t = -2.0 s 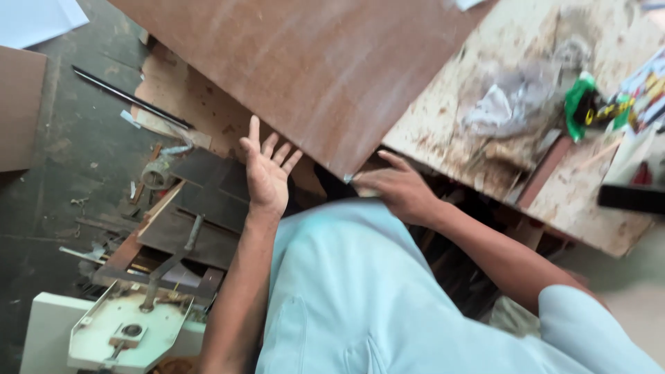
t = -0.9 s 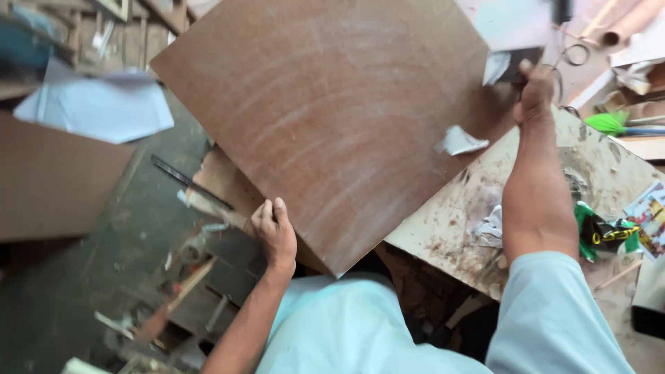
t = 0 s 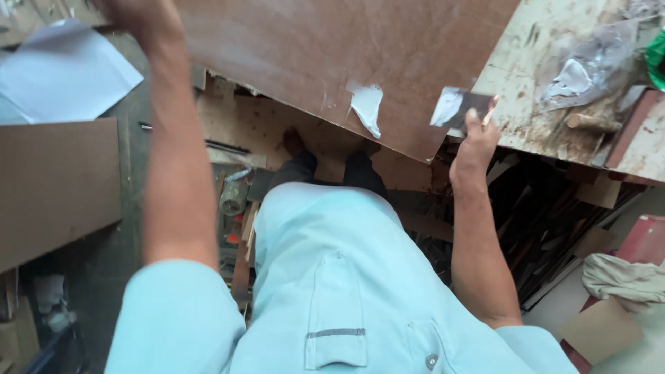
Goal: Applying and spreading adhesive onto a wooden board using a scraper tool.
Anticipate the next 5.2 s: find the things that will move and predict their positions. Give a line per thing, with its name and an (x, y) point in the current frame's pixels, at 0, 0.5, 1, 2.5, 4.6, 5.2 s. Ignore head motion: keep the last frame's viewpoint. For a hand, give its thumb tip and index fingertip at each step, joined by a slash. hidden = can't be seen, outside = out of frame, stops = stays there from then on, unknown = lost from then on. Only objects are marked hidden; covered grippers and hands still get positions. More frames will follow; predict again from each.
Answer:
large brown wooden board: (348, 52) (342, 54) (342, 54) (342, 54) (304, 35) (318, 61)
flat dark scraper: (462, 110) (349, 68) (398, 119) (369, 88) hidden (502, 54)
left hand: (130, 2)/(119, 4) (228, 108)/(260, 88) (240, 114)/(254, 97) (246, 138)/(271, 129) (258, 144)/(293, 125) (269, 145)/(308, 124)
right hand: (470, 107)/(467, 95) (364, 65)/(352, 49) (388, 150)/(381, 133) (391, 94)/(386, 89) unknown

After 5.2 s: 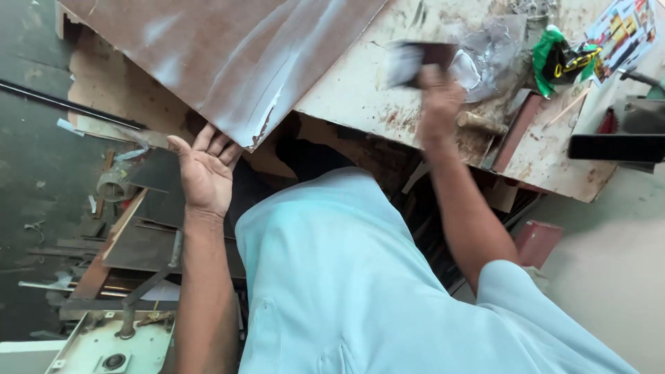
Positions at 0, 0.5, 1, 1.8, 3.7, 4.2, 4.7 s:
large brown wooden board: (229, 47) (201, 25) (240, 6) (240, 6) (198, 6) (227, 52) (227, 109)
flat dark scraper: (421, 64) (436, 71) hidden hidden hidden hidden (261, 141)
left hand: (167, 140)/(222, 117) (157, 141)/(209, 115) (129, 175)/(176, 140) (149, 176)/(196, 148) (151, 162)/(207, 145) (140, 155)/(198, 133) (103, 175)/(177, 137)
right hand: (422, 71)/(413, 70) (429, 87)/(423, 72) unknown

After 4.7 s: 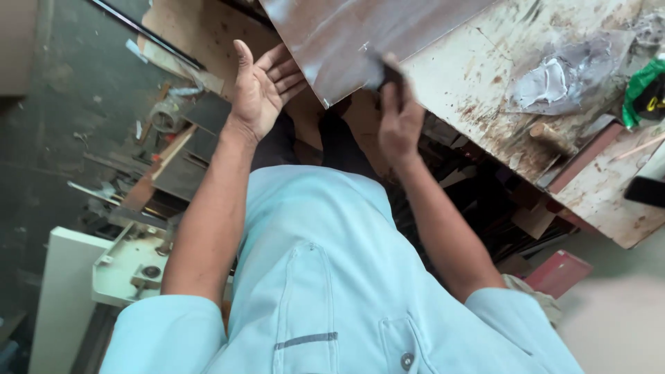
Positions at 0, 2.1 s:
large brown wooden board: (359, 31) (367, 45)
left hand: (234, 43)/(297, 44) (252, 78)/(290, 80)

